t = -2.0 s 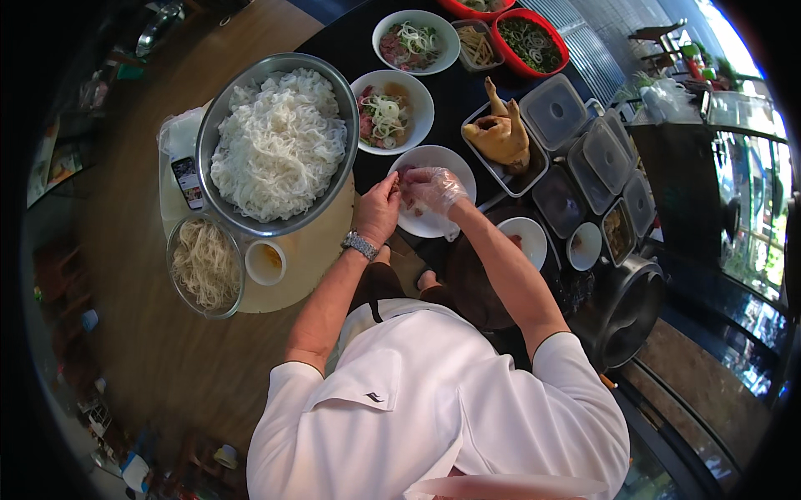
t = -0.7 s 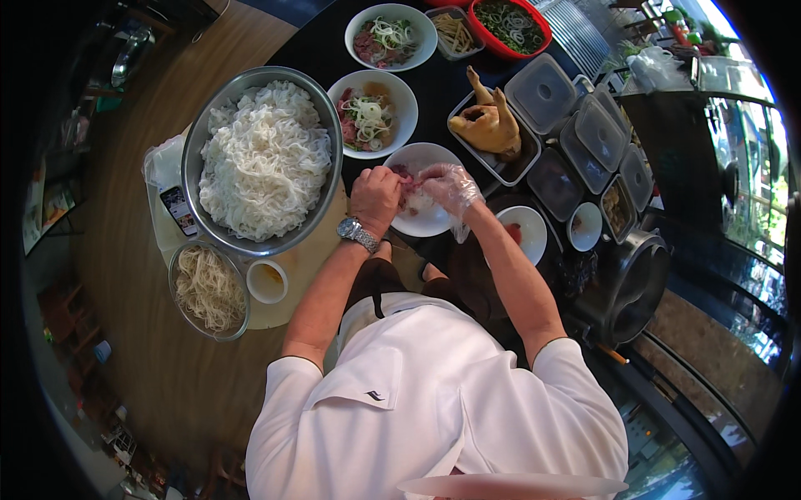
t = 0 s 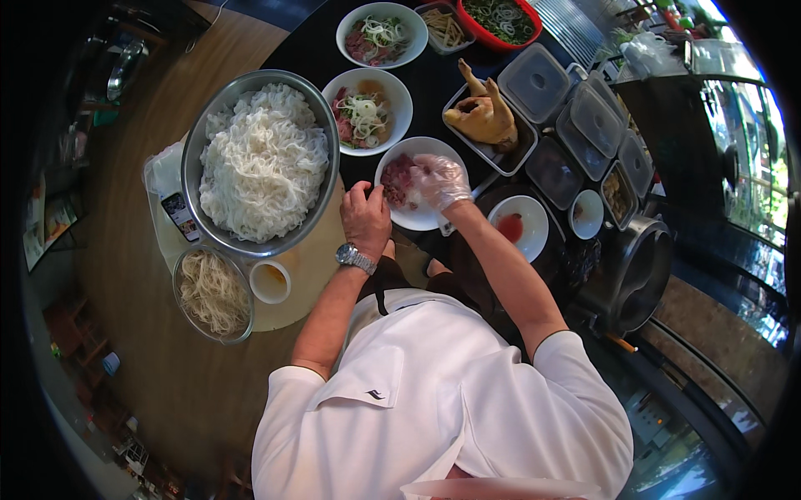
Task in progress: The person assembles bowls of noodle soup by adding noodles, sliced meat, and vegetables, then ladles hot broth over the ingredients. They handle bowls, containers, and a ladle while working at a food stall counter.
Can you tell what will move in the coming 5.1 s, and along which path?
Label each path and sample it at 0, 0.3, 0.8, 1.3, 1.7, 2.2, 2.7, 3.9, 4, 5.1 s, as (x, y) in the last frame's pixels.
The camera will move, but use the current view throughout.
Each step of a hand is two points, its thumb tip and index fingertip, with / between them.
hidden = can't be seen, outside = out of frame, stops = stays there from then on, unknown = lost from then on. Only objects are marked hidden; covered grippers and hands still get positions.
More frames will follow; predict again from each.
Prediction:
white bowl with red meat juice: (518, 227) (518, 227) (518, 227) (515, 232) (516, 231) (542, 244) stops
pale cooked meat pieces: hidden hidden hidden hidden hidden hidden (614, 188) (625, 203) (627, 199) (412, 203)
left hand: (384, 202)/(381, 187) (390, 186)/(385, 173) (435, 195)/(437, 176) (464, 229)/(453, 202) (457, 231)/(455, 218) (487, 239)/(486, 225) (484, 247)/(473, 229) (477, 254)/(474, 235) (480, 256)/(476, 237) (403, 191)/(399, 183)
right hand: (416, 171)/(415, 166) (422, 188)/(419, 179) (553, 250)/(552, 251) (617, 201)/(614, 199) (605, 197)/(602, 179) (595, 201)/(594, 194) (606, 189)/(603, 188) (617, 191)/(617, 190) (618, 190)/(617, 189) (422, 213)/(418, 200)

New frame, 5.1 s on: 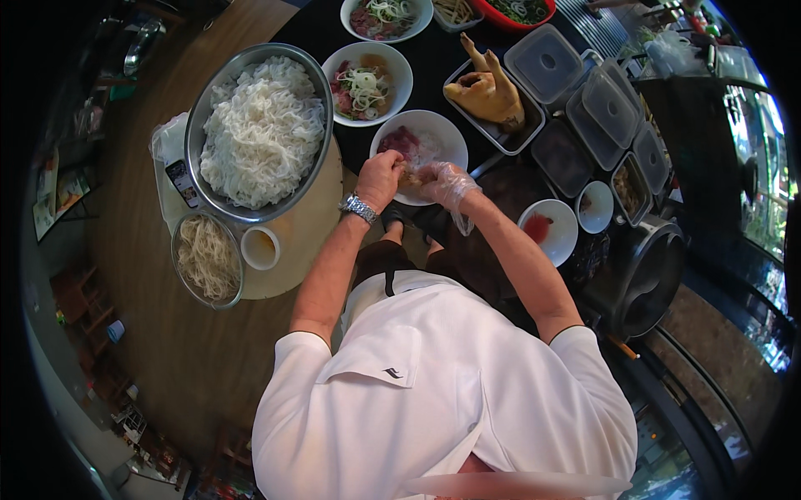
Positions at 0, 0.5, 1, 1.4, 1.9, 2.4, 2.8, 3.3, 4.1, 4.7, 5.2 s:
translucent rectangular container lid: (652, 156) (652, 156) (652, 156) (652, 156) (652, 156) (652, 156) (652, 156) (643, 156) (632, 199) stops
pale cooked meat pieces: (411, 177) (411, 178) (429, 171) (420, 173) (405, 184) stops
left hand: (403, 166)/(400, 157) (397, 172)/(400, 165) (417, 188)/(411, 182) (435, 207)/(417, 208) (404, 233)/(397, 231) (491, 215)/(488, 196) (568, 168)/(570, 140) (565, 98)/(558, 62) (564, 89)/(555, 64) (536, 195)/(522, 186) (537, 225)/(531, 208)
right hand: (421, 189)/(419, 177) (426, 176)/(426, 165) (447, 158)/(449, 151) (442, 172)/(439, 163) (420, 187)/(423, 186) (492, 167)/(473, 180) (633, 189)/(625, 188) (647, 175)/(644, 189) (637, 227)/(634, 227) (636, 141)/(637, 138) (626, 160)/(631, 152)

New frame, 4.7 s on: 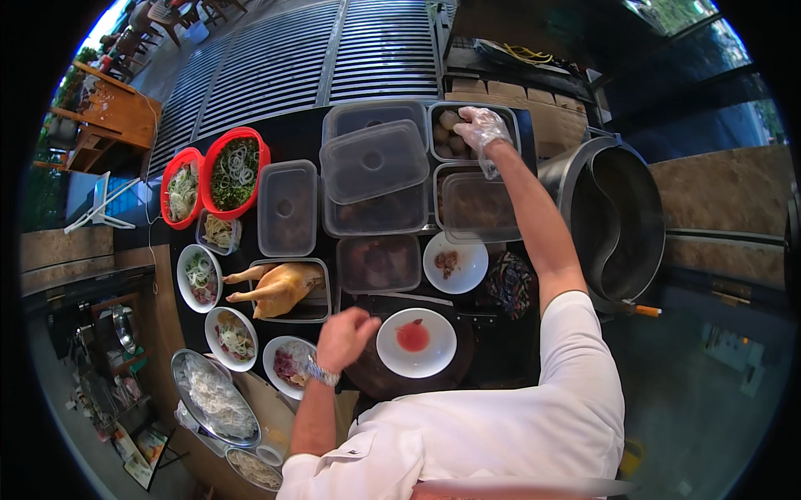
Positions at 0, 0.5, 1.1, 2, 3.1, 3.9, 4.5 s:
black-handled kitchen knife: (453, 306) (453, 306) (471, 303) (493, 299) (399, 394) (387, 383) (384, 376)
grey-brown meatball: hidden hidden (394, 391) (385, 364) (375, 375) (381, 365) (381, 366)
left hand: (377, 323)/(367, 320) (385, 357)/(379, 338) (399, 398)/(397, 377) (390, 372)/(373, 360) (380, 375)/(373, 371) stops
right hand: (456, 125)/(461, 115) (425, 198)/(427, 177) (414, 404)/(407, 396) (518, 315)/(515, 305) (419, 400)/(434, 394) (413, 386)/(430, 382) (400, 376)/(417, 371)

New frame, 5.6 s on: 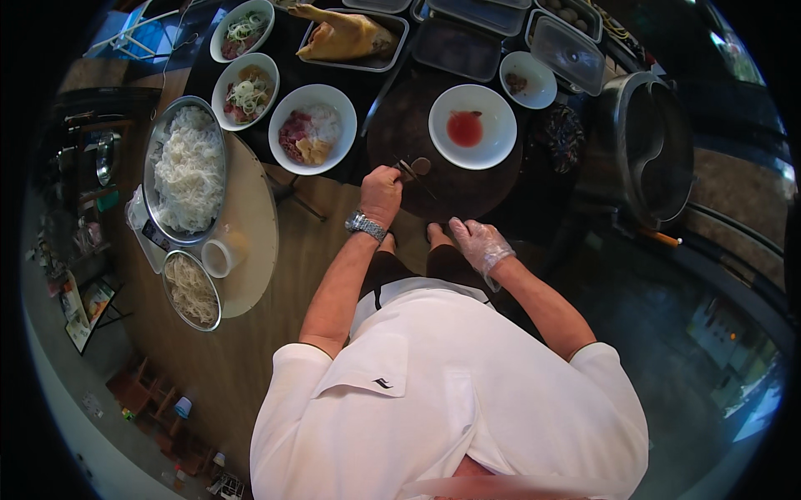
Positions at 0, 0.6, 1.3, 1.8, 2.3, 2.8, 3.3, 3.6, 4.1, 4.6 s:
black-handled kitchen knife: (428, 190) (488, 176) (542, 165) (548, 158) stops
grey-brown meatball: (408, 170) (412, 159) (416, 156) (399, 157) (305, 119) stops
left hand: (398, 178)/(400, 174) (404, 191)/(406, 178) (419, 170)/(421, 157) (407, 164)/(404, 154) (308, 131)/(308, 123) (323, 133)/(313, 121) (410, 119)/(407, 91) (511, 150)/(529, 111) (439, 181)/(451, 150) (227, 87)/(216, 79)
right hand: (453, 222)/(461, 230) (472, 185)/(471, 193) (526, 188)/(541, 186) (430, 177)/(434, 153) (318, 109)/(320, 112) (341, 115)/(352, 128) (465, 175)/(460, 197) (510, 133)/(499, 126) (572, 16)/(571, 17) (598, 49)/(591, 55)

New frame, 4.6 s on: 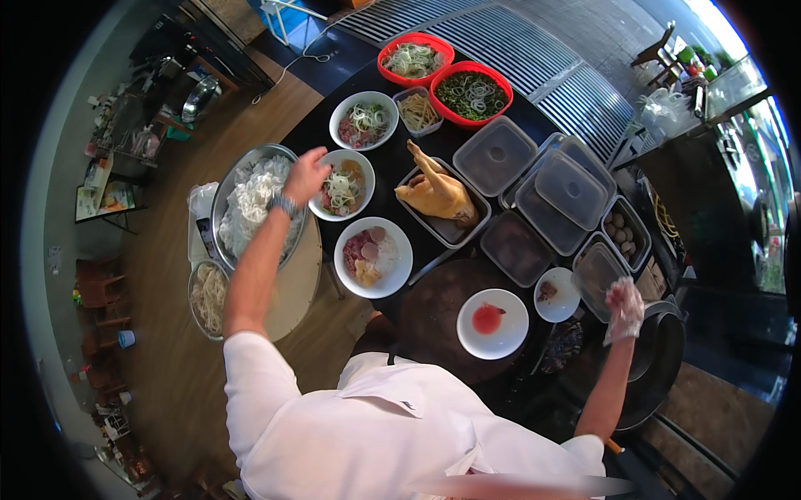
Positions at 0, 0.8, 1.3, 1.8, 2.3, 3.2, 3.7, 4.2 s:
white bowl of noodles with beef, onion and herbs: (364, 121) (374, 130) (342, 96) (363, 142) (405, 249) (528, 360) (565, 353) (594, 360)
long metal ladle: hidden hidden hidden hidden hidden hidden (515, 440) (627, 493)
left hand: (328, 168)/(323, 150) (344, 133)/(350, 129) (319, 123)/(330, 114) (322, 175)/(342, 162) (358, 276)/(370, 251) (467, 370)/(490, 341) (520, 357)/(539, 333) (563, 362)/(583, 341)
right hand: (630, 281)/(622, 282) (514, 390)/(497, 397) (526, 385)/(509, 394) (495, 394)/(482, 410) (525, 413)/(519, 427) (554, 379)/(562, 383) (530, 448)/(530, 451) outside

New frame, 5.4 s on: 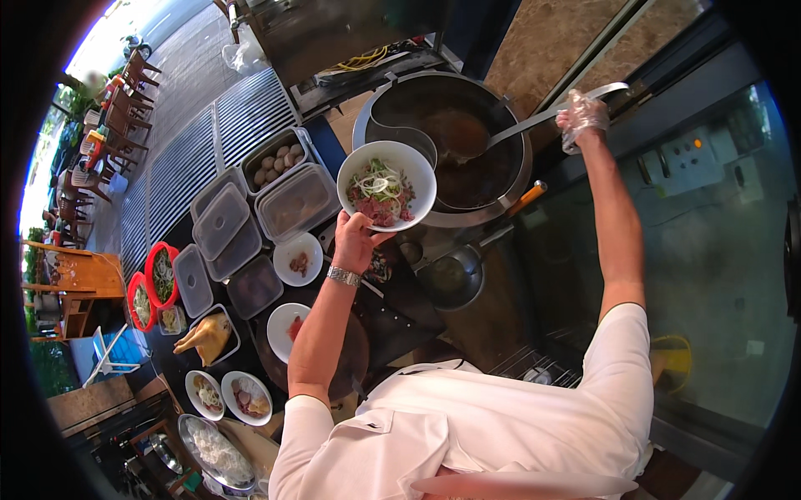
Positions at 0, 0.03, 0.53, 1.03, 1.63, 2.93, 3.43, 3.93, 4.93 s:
white bowl of noodles with beef, onion and herbs: (387, 186) (388, 184) (421, 164) (428, 160) (411, 150) (163, 318) (161, 351) (170, 346) (165, 351)
long metal ladle: (526, 124) (526, 124) (570, 105) (569, 117) (559, 111) (548, 87) (583, 142) (607, 162) (587, 161)
left hand: (368, 221)/(364, 199) (370, 218)/(366, 196) (401, 188)/(402, 175) (403, 181)/(405, 170) (383, 178)/(390, 163) (179, 346)/(175, 336) (177, 365)/(175, 355) (184, 357)/(181, 348) (237, 397)/(243, 394)
right hand: (565, 88)/(563, 102) (574, 88)/(574, 102) (660, 76)/(652, 87) (678, 101)/(660, 110) (706, 163)/(667, 147) (634, 120)/(619, 127) (628, 165)/(640, 191) (646, 186)/(662, 208) (623, 178)/(645, 205)

